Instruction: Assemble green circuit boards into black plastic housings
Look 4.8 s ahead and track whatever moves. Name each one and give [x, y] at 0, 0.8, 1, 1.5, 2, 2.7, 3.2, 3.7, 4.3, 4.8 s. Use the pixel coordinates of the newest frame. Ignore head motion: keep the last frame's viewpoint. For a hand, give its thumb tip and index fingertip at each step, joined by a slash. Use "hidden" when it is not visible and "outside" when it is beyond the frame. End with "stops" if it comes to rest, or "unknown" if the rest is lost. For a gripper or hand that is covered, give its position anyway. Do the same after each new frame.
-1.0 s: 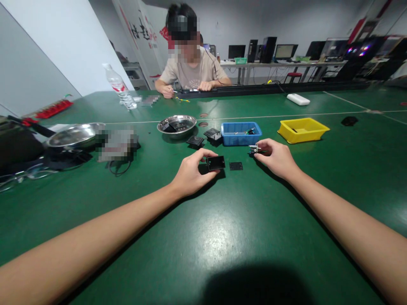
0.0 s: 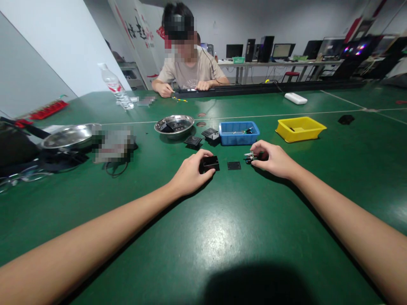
right hand: [252, 163]/[251, 153] [252, 167]/[251, 159] [254, 166]/[253, 161] [252, 166]/[250, 160] [251, 160]/[249, 151] [237, 179]/[235, 176] [262, 161]/[253, 149] [256, 163]/[255, 157] [256, 157]/[255, 153] [255, 156]/[256, 153]

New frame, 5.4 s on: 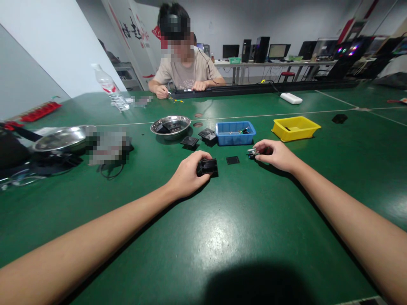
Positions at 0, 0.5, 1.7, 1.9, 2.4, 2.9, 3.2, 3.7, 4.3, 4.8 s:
black plastic housing: [208, 168] [209, 168] [213, 177] [214, 179] [214, 178] [213, 175] [215, 180] [211, 182] [212, 185] [213, 187]
green circuit board: [252, 153] [252, 153] [225, 175] [223, 177] [221, 177] [222, 174] [223, 176] [223, 179] [225, 182] hidden
left hand: [208, 173]/[211, 162] [213, 173]/[211, 163] [221, 185]/[219, 172] [222, 188]/[220, 174] [221, 187]/[221, 173] [220, 185]/[219, 170] [223, 191]/[220, 174] [227, 198]/[219, 175] stops
right hand: [256, 158]/[252, 151] [256, 157]/[252, 151] [231, 182]/[221, 171] [229, 184]/[220, 174] [229, 184]/[228, 177] [227, 179]/[229, 176] [224, 180]/[223, 183] [224, 180]/[226, 185] [223, 179]/[225, 184] [221, 183]/[222, 185]

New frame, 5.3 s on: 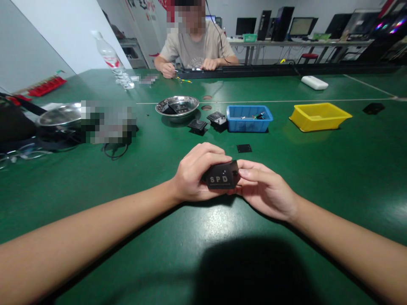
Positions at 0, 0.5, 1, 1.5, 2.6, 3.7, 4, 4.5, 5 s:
black plastic housing: [222, 175] [222, 172] [220, 168] [214, 156] [219, 147] [219, 146] [220, 146] stops
green circuit board: hidden hidden [225, 166] [216, 153] [219, 143] stops
flat black cover plate: [244, 148] [244, 148] [244, 148] [242, 146] [269, 140] [259, 143] [243, 158] [238, 161] [233, 153]
left hand: [237, 189]/[232, 163] [236, 184]/[229, 161] [234, 175]/[225, 167] [226, 160]/[217, 159] [215, 154]/[216, 145] [214, 153]/[217, 143] [231, 169]/[230, 149] [230, 169]/[231, 156] [227, 162]/[225, 151]
right hand: [237, 173]/[233, 174] [234, 182]/[231, 171] [230, 180]/[224, 175] [243, 164]/[236, 155] [270, 144]/[265, 141] [261, 137]/[261, 137] [246, 151]/[245, 150] [243, 155]/[242, 151] [237, 167]/[236, 160]

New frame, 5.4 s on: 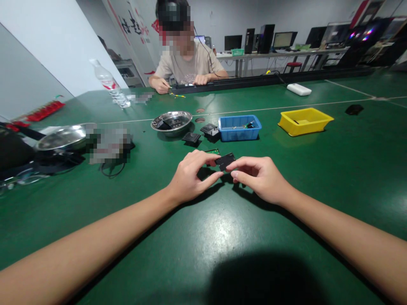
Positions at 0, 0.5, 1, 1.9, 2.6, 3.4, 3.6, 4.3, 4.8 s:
black plastic housing: [214, 154] [214, 154] [214, 154] [214, 154] [214, 154] [227, 175] stops
green circuit board: [214, 152] [214, 152] [214, 152] [214, 152] [214, 152] [222, 172] hidden hidden hidden
flat black cover plate: [225, 162] [226, 170] [225, 172] [223, 174] [227, 168] [232, 165] [231, 168] [227, 169] [227, 170]
left hand: [221, 173]/[220, 161] [222, 174]/[220, 164] [219, 174]/[221, 173] [218, 176]/[218, 177] [220, 172]/[219, 164] [225, 181]/[225, 163] [224, 177]/[223, 163] [222, 175]/[220, 168] [222, 176]/[220, 170]
right hand: [231, 175]/[226, 173] [233, 176]/[225, 167] [231, 177]/[228, 176] [231, 176]/[228, 176] [234, 166]/[233, 173] [236, 160]/[241, 170] [234, 162]/[239, 173] [234, 177]/[231, 168] [234, 177]/[231, 169]

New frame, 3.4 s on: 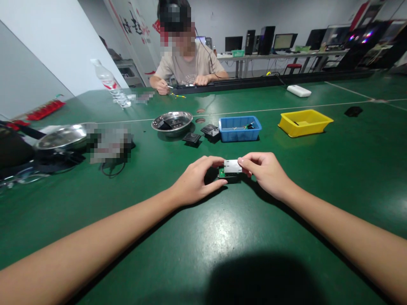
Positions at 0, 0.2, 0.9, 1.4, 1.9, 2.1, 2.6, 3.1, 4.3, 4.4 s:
black plastic housing: [228, 175] [228, 176] [228, 175] [228, 176] [228, 176] [228, 176] [229, 176] [215, 155] [203, 141] [203, 141]
flat black cover plate: [233, 166] [231, 169] [228, 169] [228, 170] [228, 171] [228, 171] [229, 170] [215, 150] [204, 138] [204, 138]
left hand: [225, 181]/[225, 164] [224, 177]/[223, 164] [223, 175]/[220, 169] [222, 176]/[220, 170] [222, 176]/[221, 167] [221, 176]/[221, 173] [223, 180]/[227, 176] [212, 164]/[214, 156] [178, 140]/[173, 127] [167, 139]/[164, 131]
right hand: [236, 161]/[241, 171] [234, 163]/[239, 174] [235, 177]/[231, 168] [235, 177]/[232, 170] [236, 177]/[231, 168] [236, 177]/[232, 172] [235, 177]/[233, 177] [237, 169]/[234, 166] [241, 164]/[237, 163] [241, 164]/[236, 163]

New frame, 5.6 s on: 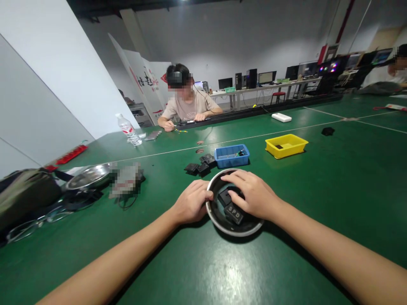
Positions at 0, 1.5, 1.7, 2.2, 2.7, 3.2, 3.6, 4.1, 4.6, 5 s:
steel bowl of black housings: [235, 203] [169, 155] [170, 159] [173, 159] stops
black plastic housing: hidden [238, 181] [237, 193] [236, 209] stops
blue plastic tray: [231, 155] [231, 155] [231, 155] [231, 155] [231, 155] [235, 162] [222, 172] [221, 173] [240, 155] [238, 153]
green circuit board: hidden hidden hidden hidden hidden hidden [219, 179] [218, 182] [219, 196] [222, 197]
left hand: [209, 198]/[210, 202] [170, 166]/[163, 166] [171, 168]/[165, 168] [172, 169]/[171, 166] [209, 197]/[213, 194] [210, 194]/[217, 187] [217, 199]/[223, 184] [212, 195]/[214, 190] [219, 205]/[219, 197] [217, 203]/[219, 193]
right hand: [230, 191]/[220, 182] [238, 175]/[236, 176] [234, 181]/[234, 185] [232, 187]/[237, 196] [243, 161]/[242, 155] [251, 170]/[251, 172] [243, 181]/[242, 185] [243, 182]/[241, 184] [250, 162]/[252, 162] [260, 152]/[263, 145]

